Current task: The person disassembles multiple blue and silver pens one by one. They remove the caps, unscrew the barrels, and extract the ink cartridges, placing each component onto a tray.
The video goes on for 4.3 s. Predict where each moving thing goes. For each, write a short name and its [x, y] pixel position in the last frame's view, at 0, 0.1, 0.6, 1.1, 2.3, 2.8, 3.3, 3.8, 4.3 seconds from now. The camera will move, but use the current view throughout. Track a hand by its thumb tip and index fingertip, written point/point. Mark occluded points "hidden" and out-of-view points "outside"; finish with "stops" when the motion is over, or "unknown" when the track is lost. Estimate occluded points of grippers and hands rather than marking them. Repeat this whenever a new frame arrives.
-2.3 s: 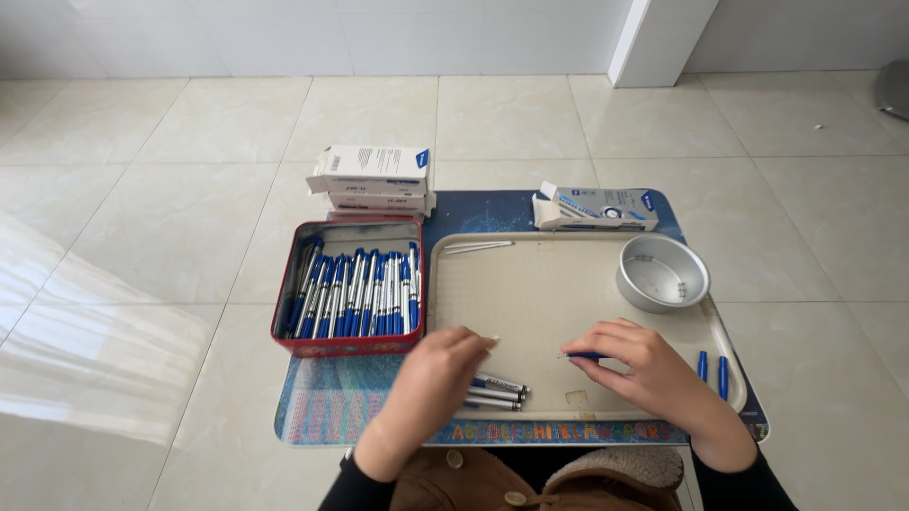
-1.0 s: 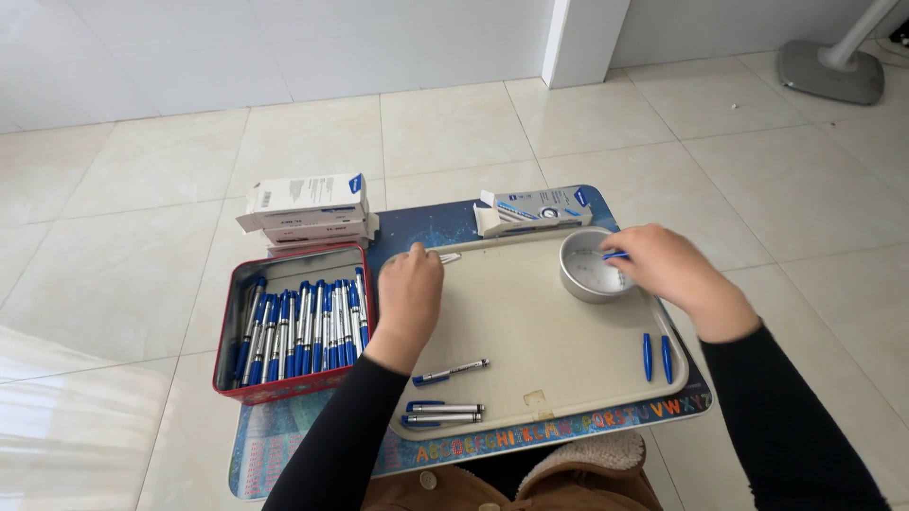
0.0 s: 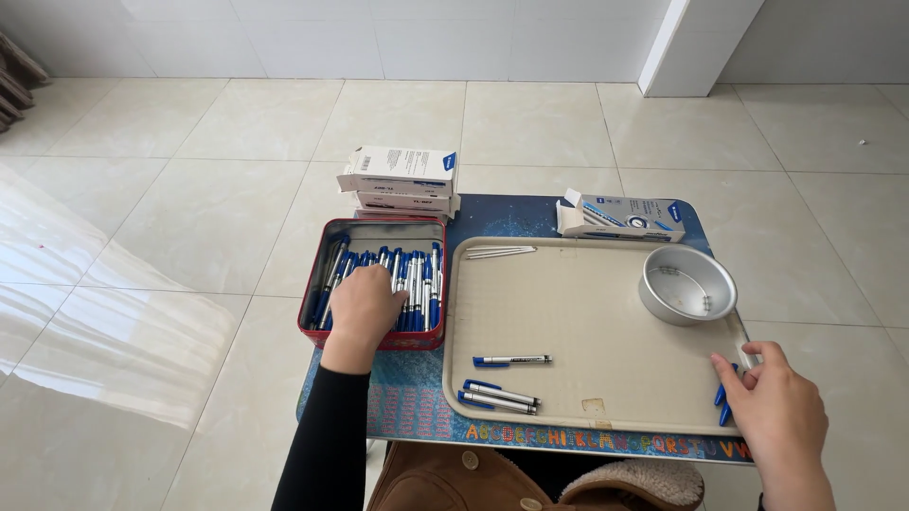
blue and silver pen: hidden hidden [421, 261] [542, 382] [560, 369] [563, 364] [560, 366] [558, 366] [545, 366]
left hand: [405, 295]/[383, 302] [406, 291]/[383, 296] [433, 258]/[431, 272] [537, 393]/[534, 378] [543, 372]/[547, 352] [546, 369]/[537, 362] [546, 370]/[538, 363] [534, 367]/[521, 366] [526, 362]/[525, 359]
right hand: [718, 357]/[745, 357] [719, 351]/[744, 355] [653, 338]/[655, 331] [587, 397]/[571, 389] [602, 381]/[584, 370] [599, 379]/[592, 367] [591, 375]/[583, 366] [588, 382]/[583, 366] [584, 382]/[578, 377]

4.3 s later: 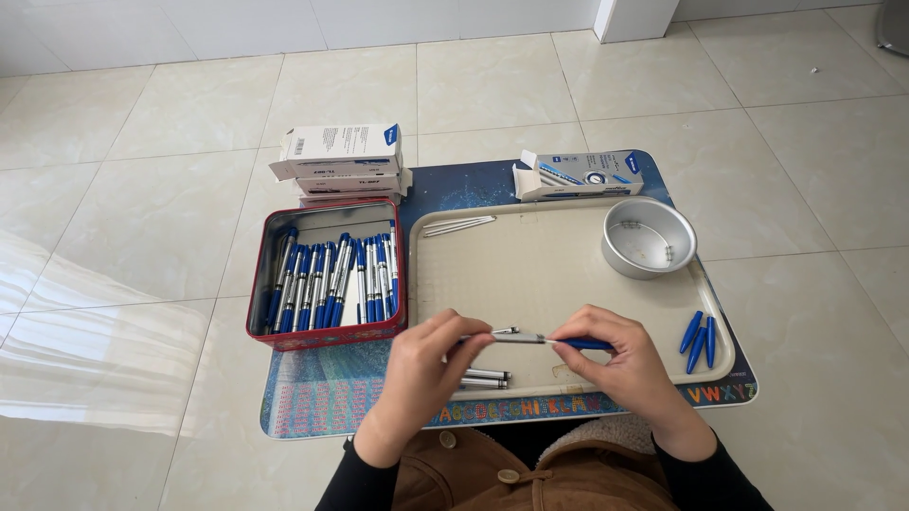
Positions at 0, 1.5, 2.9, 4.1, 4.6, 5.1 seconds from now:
blue and silver pen: [511, 338] [492, 363] stops
blue pen grip section: [585, 343] [601, 344] hidden [693, 333] stops
white ink cartridge: hidden [535, 345] [452, 241] stops
left hand: [489, 338]/[489, 335] [492, 353]/[500, 348] [389, 282]/[391, 283] [474, 350]/[502, 340] [481, 353]/[504, 340] [508, 344]/[504, 330]
right hand: [552, 349]/[546, 344] [573, 351]/[571, 355] [688, 315]/[702, 330] [564, 354]/[533, 339] [553, 348]/[541, 341] [542, 347]/[531, 330]

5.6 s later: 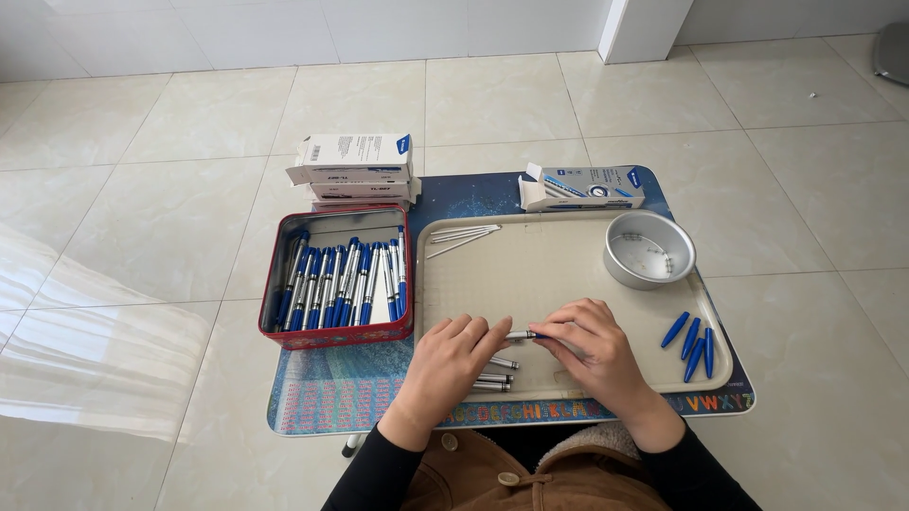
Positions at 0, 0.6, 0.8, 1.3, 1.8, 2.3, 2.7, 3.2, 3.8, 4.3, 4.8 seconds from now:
blue and silver pen: [517, 335] [515, 333] [515, 332] [515, 334] [515, 334] [514, 335] [512, 334] [501, 335] [486, 353] stops
white ink cartridge: hidden hidden hidden hidden hidden hidden hidden [528, 334] [517, 330] [506, 344] [513, 347]
left hand: [506, 342]/[506, 320] [505, 341]/[505, 321] [503, 341]/[507, 324] [505, 341]/[508, 323] [503, 342]/[506, 323] [501, 342]/[506, 322] [501, 342]/[506, 322] [489, 337]/[491, 319] [484, 357]/[479, 348] [501, 360]/[498, 323] [457, 345]/[481, 344]
right hand: [537, 341]/[529, 328] [532, 347]/[530, 331] [533, 345]/[529, 321] [537, 337]/[527, 328] [535, 337]/[526, 327] [534, 343]/[527, 325] [538, 340]/[528, 327] [540, 341]/[539, 338] [540, 338]/[540, 339] stops

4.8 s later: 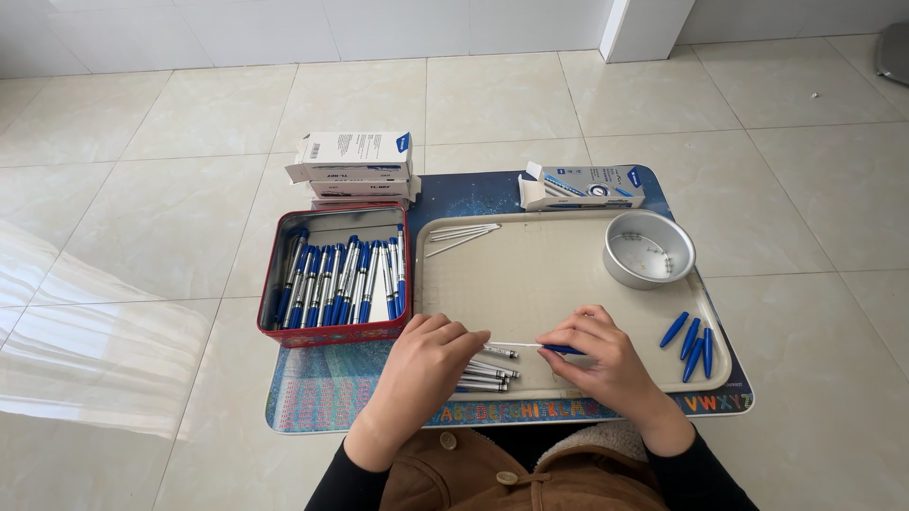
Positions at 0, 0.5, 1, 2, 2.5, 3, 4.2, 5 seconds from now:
blue pen grip section: [562, 348] [579, 344] [661, 277] [691, 323] [687, 329] [679, 342] stops
white ink cartridge: [514, 343] [500, 322] [480, 232] [457, 242] stops
blue and silver pen: hidden hidden hidden hidden hidden hidden [435, 335] [511, 327]
left hand: [458, 342]/[482, 341] [453, 328]/[468, 322] [450, 262]/[459, 242] [427, 300]/[416, 280] [364, 282]/[358, 286] [368, 265]/[367, 262] [437, 350]/[438, 336] [499, 335]/[501, 323]
right hand: [540, 355]/[537, 342] [553, 345]/[552, 345] [632, 277]/[626, 268] [668, 310]/[689, 312] [719, 412]/[712, 426] outside [622, 319]/[621, 294] [546, 348]/[528, 314]

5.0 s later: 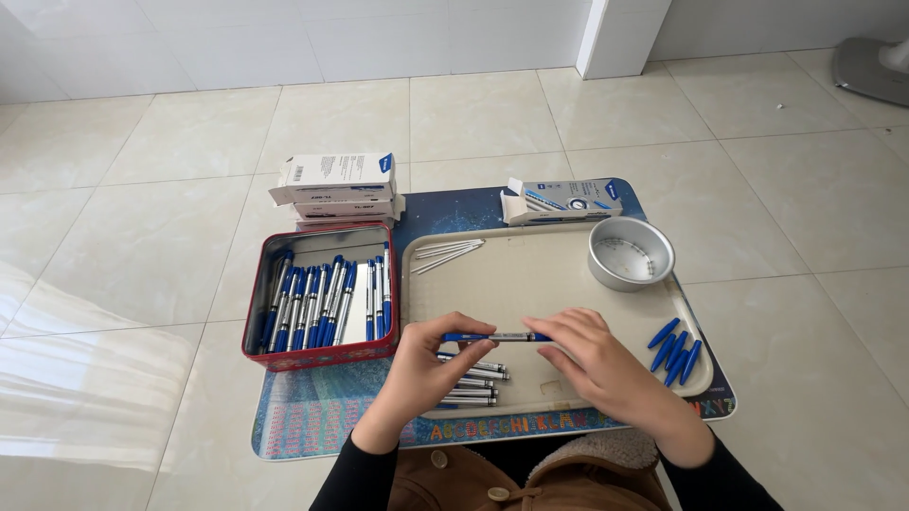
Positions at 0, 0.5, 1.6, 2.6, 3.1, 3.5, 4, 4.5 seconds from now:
left hand: [494, 345]/[495, 333] [477, 330]/[484, 322] stops
right hand: [539, 356]/[520, 323] [525, 319]/[518, 317] [532, 322]/[524, 315] [531, 324]/[527, 316] [529, 330]/[526, 306] [527, 330]/[526, 304] [534, 324]/[526, 312] [533, 326]/[524, 318]

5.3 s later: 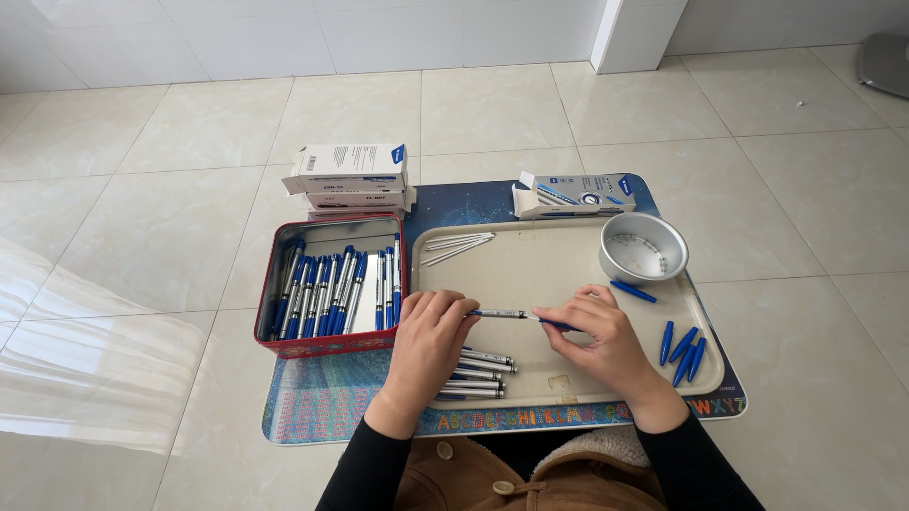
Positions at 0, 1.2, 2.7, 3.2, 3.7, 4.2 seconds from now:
blue and silver pen: [497, 314] [478, 360] stops
blue pen grip section: [558, 324] [537, 350] [702, 267] [701, 312] [667, 324] hidden
white ink cartridge: [533, 317] [510, 348] [461, 263] stops
left hand: [476, 316]/[479, 306] [505, 353]/[505, 344] [462, 275]/[445, 241] [457, 312]/[446, 289] [379, 301]/[366, 304] [412, 302]/[416, 287]
right hand: [541, 325]/[531, 314] [520, 352]/[519, 352] [684, 256]/[690, 281] [676, 305]/[688, 314] [669, 299]/[679, 303] [587, 328]/[584, 308]

